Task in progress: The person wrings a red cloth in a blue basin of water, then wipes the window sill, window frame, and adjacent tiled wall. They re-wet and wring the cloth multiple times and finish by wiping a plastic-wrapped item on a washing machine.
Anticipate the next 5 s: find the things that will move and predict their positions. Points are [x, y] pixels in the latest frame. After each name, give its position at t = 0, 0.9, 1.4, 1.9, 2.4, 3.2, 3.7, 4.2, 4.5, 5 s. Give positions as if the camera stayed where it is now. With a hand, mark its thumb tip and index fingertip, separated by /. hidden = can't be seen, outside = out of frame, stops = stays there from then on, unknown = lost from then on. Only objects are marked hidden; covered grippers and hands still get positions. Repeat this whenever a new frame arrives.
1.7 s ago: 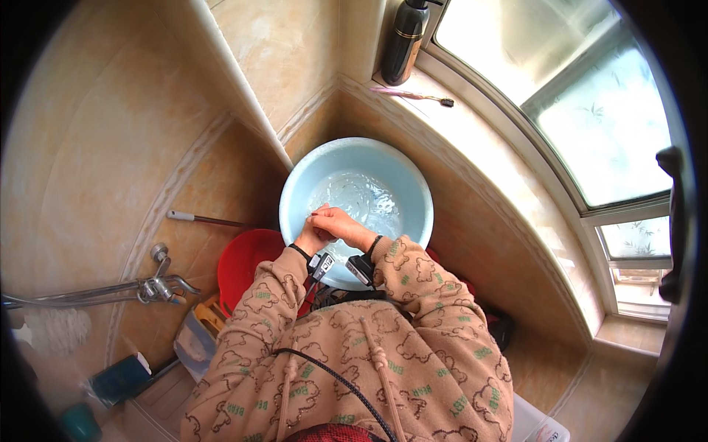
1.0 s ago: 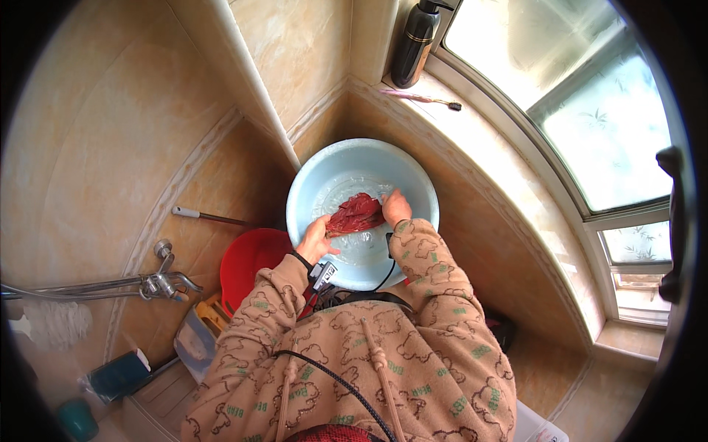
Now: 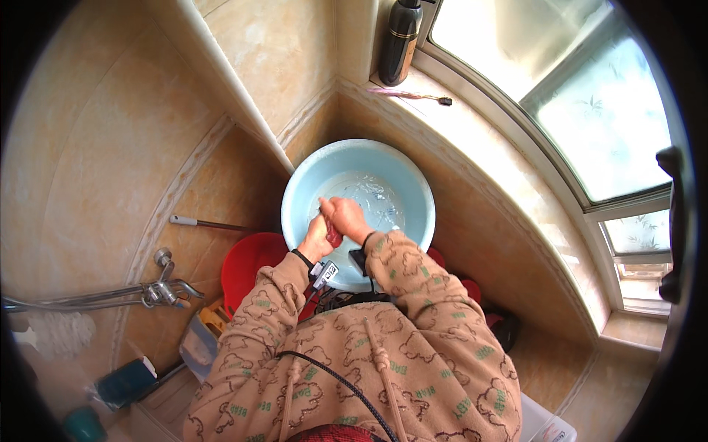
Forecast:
red cloth: [333, 233] [325, 229] [337, 233] [353, 217] [328, 236] [349, 224] [332, 234] [329, 238] [347, 223] [346, 219]
left hand: [329, 207]/[339, 209] [314, 210]/[333, 213] [334, 210]/[341, 214] [328, 217]/[328, 221] [314, 210]/[333, 215] [325, 215]/[327, 217] [321, 214]/[335, 218] [326, 213]/[335, 220] [332, 209]/[344, 210] [328, 217]/[330, 221]
right hand: [323, 202]/[331, 213] [316, 221]/[319, 226] [327, 204]/[336, 216] [374, 196]/[387, 194] [320, 221]/[322, 228] [370, 205]/[384, 204] [327, 220]/[327, 227] [318, 213]/[323, 225] [348, 203]/[357, 210] [358, 207]/[367, 204]

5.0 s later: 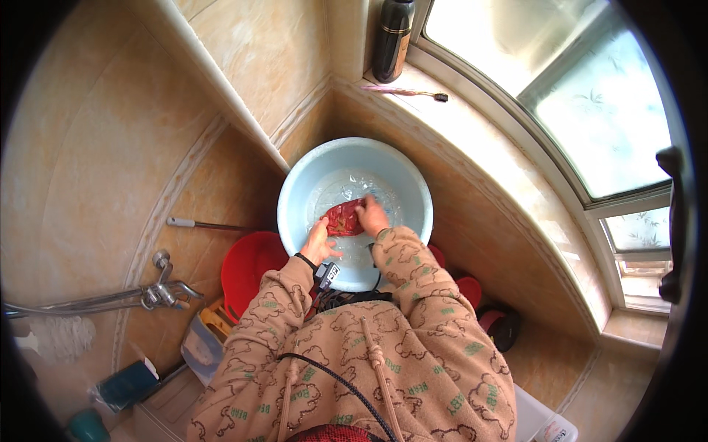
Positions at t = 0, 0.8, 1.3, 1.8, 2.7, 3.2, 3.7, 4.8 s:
red cloth: [344, 218] [340, 230] [346, 220] [331, 218] [351, 219] [326, 231] [335, 234] [328, 244]
left hand: [325, 216]/[328, 220] [332, 211]/[342, 214] [329, 212]/[333, 212] [327, 203]/[334, 206] [329, 217]/[323, 218] [321, 211]/[339, 217] [335, 212]/[337, 221] [319, 214]/[330, 225]
right hand: [356, 205]/[365, 202] [336, 203]/[344, 208] [366, 208]/[377, 205] [339, 205]/[336, 208] [377, 200]/[388, 197] [323, 224]/[325, 229] [329, 204]/[333, 219] [317, 235]/[319, 242]

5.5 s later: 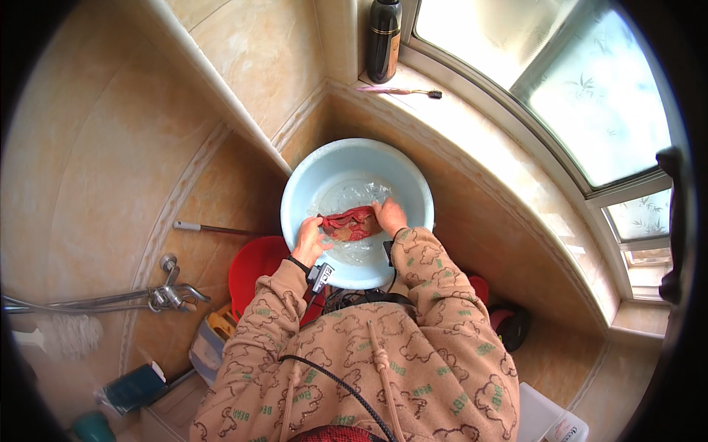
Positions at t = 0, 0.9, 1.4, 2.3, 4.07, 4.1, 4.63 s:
red cloth: [350, 223] [371, 201] [357, 225] [344, 209] [350, 202] stops
left hand: [320, 218]/[321, 217] [316, 219]/[323, 216] [316, 222]/[322, 220] [334, 222]/[338, 214] [359, 201]/[358, 206] [359, 202]/[358, 207] [353, 201]/[347, 206]
right hand: [372, 204]/[384, 207] [371, 195]/[371, 192] [354, 252]/[357, 246] [363, 198]/[360, 202] [347, 217]/[345, 226] [346, 219]/[346, 228] [343, 231]/[345, 231]

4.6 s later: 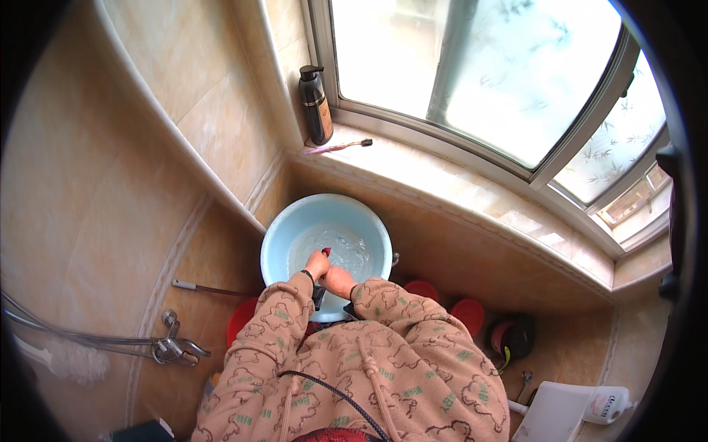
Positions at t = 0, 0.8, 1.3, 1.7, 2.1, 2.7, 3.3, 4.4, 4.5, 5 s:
red cloth: [326, 254] [315, 260] [320, 263] [321, 260] [321, 263] [324, 258] [313, 249] [335, 252] stops
left hand: [326, 252]/[323, 257] [308, 243]/[325, 253] [316, 250]/[320, 265] [319, 247]/[318, 261] [321, 253]/[318, 259] [328, 260]/[322, 258] [319, 247]/[327, 245] [339, 255]/[343, 259] [338, 256]/[342, 260] [333, 254]/[334, 256]
right hand: [320, 277]/[322, 278] [320, 253]/[312, 264] [319, 271]/[326, 270] [322, 268]/[326, 263] [322, 267]/[319, 258] [324, 244]/[320, 247] [314, 256]/[310, 257] [313, 277]/[316, 275] [314, 276]/[316, 274] [305, 270]/[304, 270]

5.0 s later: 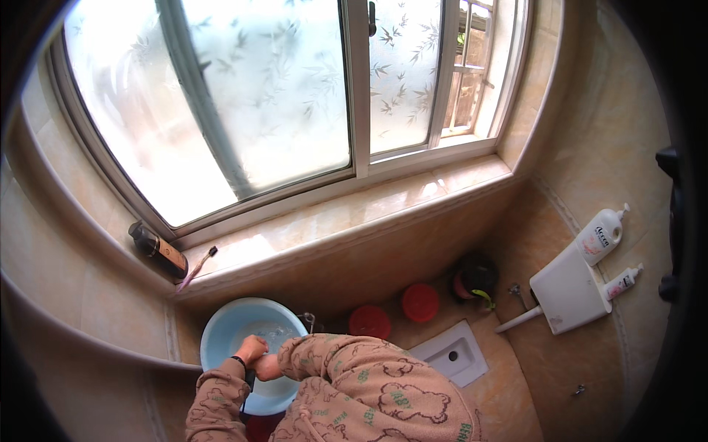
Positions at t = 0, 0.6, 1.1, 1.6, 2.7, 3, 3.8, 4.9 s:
red cloth: [263, 349] [251, 353] [250, 350] [249, 347] [250, 347] [261, 347] hidden [252, 338]
left hand: [264, 348]/[267, 350] [251, 350]/[253, 344] [251, 349]/[250, 345] [253, 345]/[249, 340] [254, 340]/[257, 336] [268, 346]/[268, 345] [278, 332]/[274, 329] [260, 338]/[262, 340]
right hand: [256, 375]/[256, 375] [269, 380]/[268, 380] [256, 336]/[257, 344] [248, 332]/[244, 343] [257, 380]/[257, 379] [259, 379]/[259, 376] [247, 372]/[241, 368] [213, 347]/[209, 345]

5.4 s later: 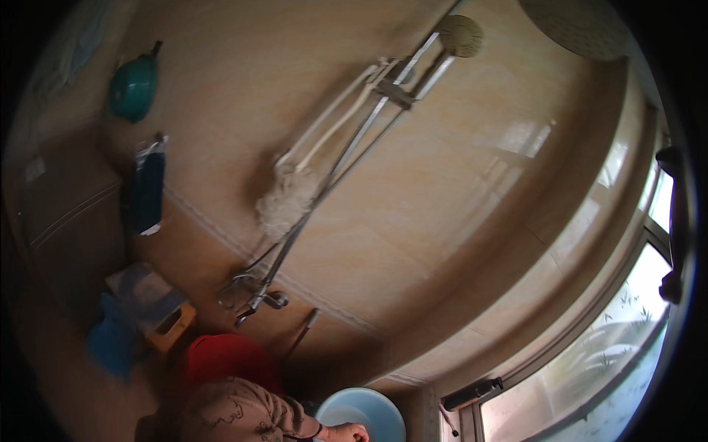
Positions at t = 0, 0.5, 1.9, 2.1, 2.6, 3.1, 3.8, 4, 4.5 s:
red cloth: hidden hidden [205, 402] [191, 407] [157, 374] [133, 344] [139, 353] [139, 352] [148, 337]
left hand: outside [341, 422]/[343, 415] [203, 381]/[209, 380] [181, 404]/[184, 402] [123, 382]/[128, 380] [115, 347]/[122, 343] [116, 298]/[117, 303] [124, 303]/[124, 308] [125, 307]/[123, 309]
right hand: [358, 399]/[356, 395] [306, 400]/[302, 397] [238, 418]/[235, 419] [196, 399]/[186, 401] [120, 369]/[117, 370] [145, 340]/[141, 331] [150, 347]/[149, 343] [149, 347]/[150, 343] [157, 334]/[156, 331]

